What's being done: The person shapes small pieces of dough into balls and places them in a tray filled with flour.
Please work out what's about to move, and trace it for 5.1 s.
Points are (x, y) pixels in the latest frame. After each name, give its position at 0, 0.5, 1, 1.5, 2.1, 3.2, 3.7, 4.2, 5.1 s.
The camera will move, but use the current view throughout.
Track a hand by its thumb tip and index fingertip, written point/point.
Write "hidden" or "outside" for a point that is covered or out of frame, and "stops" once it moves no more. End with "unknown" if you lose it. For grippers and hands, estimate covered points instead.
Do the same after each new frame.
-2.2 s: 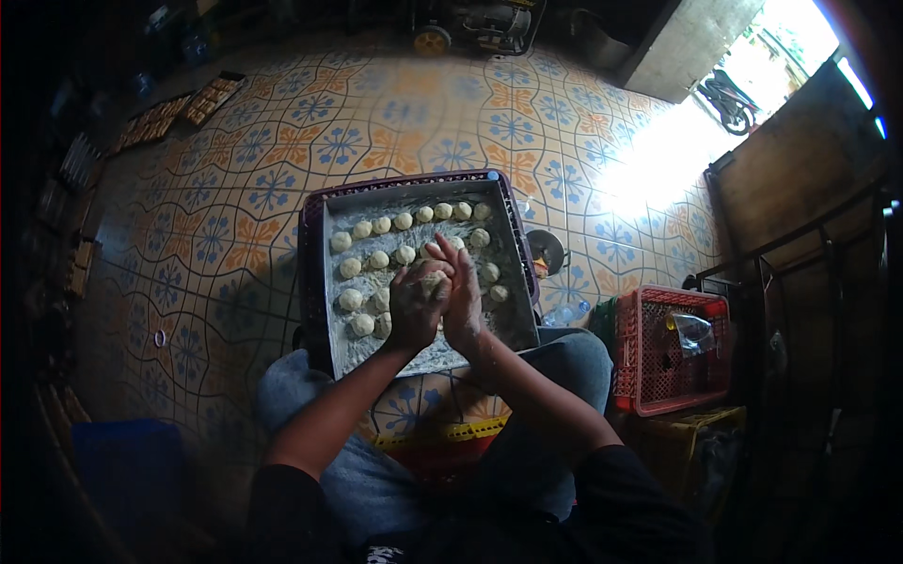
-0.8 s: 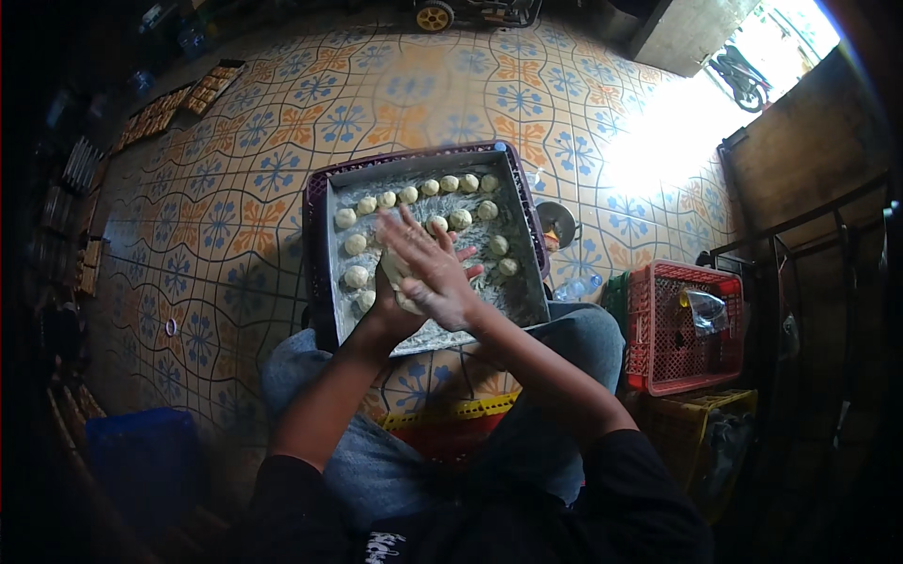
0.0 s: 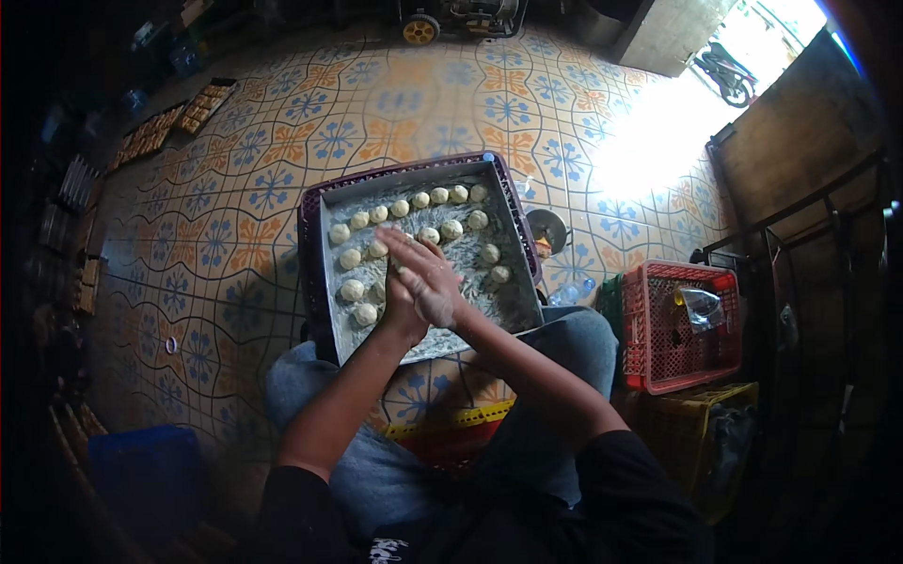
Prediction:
large dough lump: (417, 277) (426, 268) (468, 291) (454, 290) (283, 250) hidden hidden (422, 327) (422, 327)
left hand: (398, 238)/(417, 226) (409, 273)/(388, 224) (470, 285)/(460, 235) (429, 297)/(438, 266) (290, 240)/(312, 242) (447, 309)/(454, 260) (376, 251)/(432, 225) (377, 230)/(446, 225) (376, 217)/(438, 218)
right hand: (396, 282)/(390, 229) (475, 224)/(413, 209) (489, 236)/(428, 226) (454, 236)/(420, 243) (457, 314)/(468, 300) (442, 263)/(389, 266) (390, 314)/(374, 255) (390, 257)/(389, 212) (405, 219)/(397, 205)

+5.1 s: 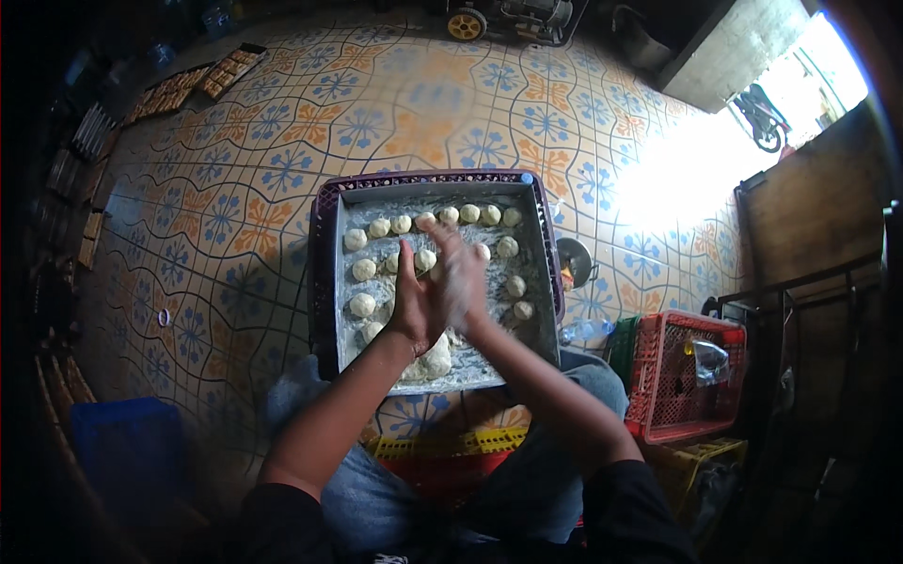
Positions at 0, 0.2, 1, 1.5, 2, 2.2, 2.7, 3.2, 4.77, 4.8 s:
left hand: (398, 243)/(467, 248) (367, 233)/(442, 229) (483, 290)/(491, 252) (386, 232)/(437, 215) (354, 220)/(430, 213) (404, 239)/(476, 252) (402, 247)/(472, 260) (391, 243)/(476, 250) (387, 238)/(450, 238) (394, 239)/(457, 241)
right hand: (432, 251)/(422, 228) (394, 312)/(385, 260) (529, 213)/(465, 195) (400, 302)/(406, 231) (406, 290)/(414, 233) (419, 264)/(431, 214) (425, 286)/(435, 231) (417, 289)/(419, 237) (420, 296)/(399, 249) (425, 285)/(407, 243)

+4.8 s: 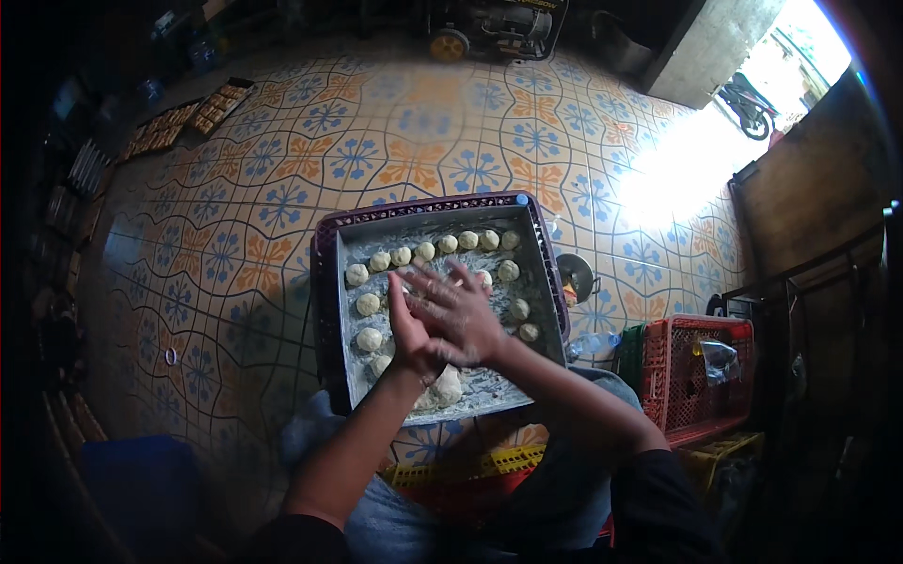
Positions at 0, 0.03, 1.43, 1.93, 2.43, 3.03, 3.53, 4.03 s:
small dough scrap: hidden hidden (434, 265) hidden hidden hidden hidden (449, 284)
left hand: (391, 276)/(454, 270) (399, 276)/(460, 272) (437, 275)/(428, 262) (476, 304)/(444, 247) (454, 284)/(428, 239) (349, 274)/(425, 248) (459, 308)/(461, 290) (459, 293)/(464, 280)
right hand: (429, 332)/(405, 287) (433, 321)/(412, 280) (454, 270)/(446, 245) (481, 246)/(458, 274) (467, 297)/(428, 278) (407, 356)/(391, 301) (430, 323)/(418, 295) (459, 255)/(439, 261)

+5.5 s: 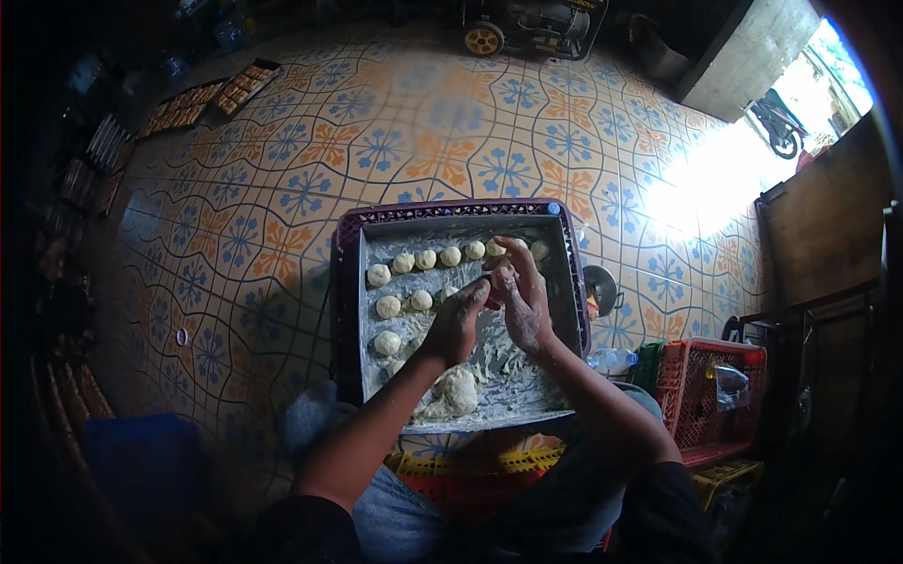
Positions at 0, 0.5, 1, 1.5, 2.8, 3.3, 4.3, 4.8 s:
square metal tray: (468, 321) (468, 321) (470, 319) (474, 308) (478, 300) (477, 287) (470, 284) (470, 284)
left hand: (484, 285)/(502, 289) (491, 316)/(474, 300) (395, 304)/(379, 305) (404, 275)/(393, 275) (356, 249)/(344, 261) (368, 226)/(348, 236) (483, 336)/(478, 325) (466, 338)/(459, 312)
right hand: (497, 270)/(497, 250) (510, 262)/(528, 281) (571, 290)/(584, 289) (574, 279)/(584, 279) (569, 270)/(577, 273) (573, 263)/(582, 265) (491, 285)/(499, 271) (456, 308)/(454, 288)

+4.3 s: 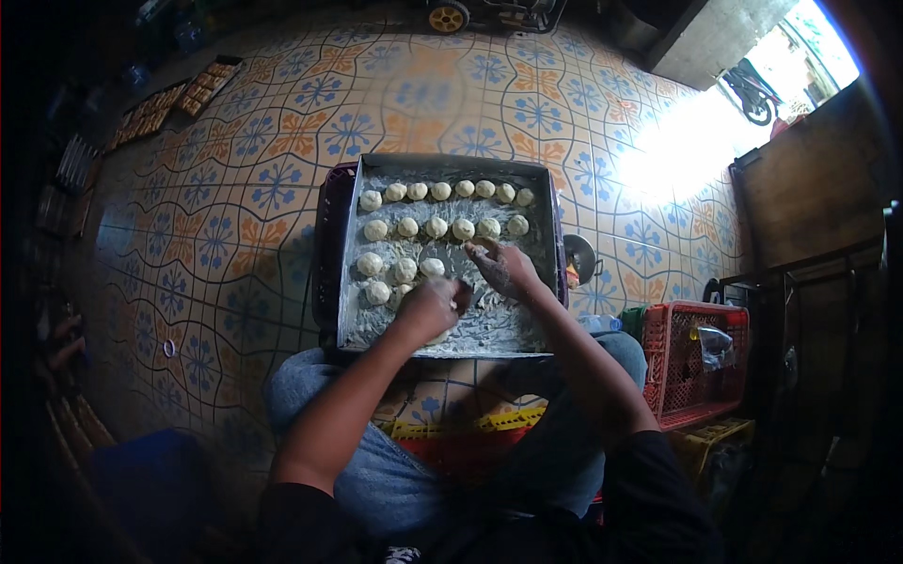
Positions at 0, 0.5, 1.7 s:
left hand: (463, 305)/(457, 295) (445, 308)/(437, 284) (390, 248)/(372, 229)
right hand: (466, 253)/(473, 239) (433, 282)/(429, 262) (417, 273)/(421, 257)

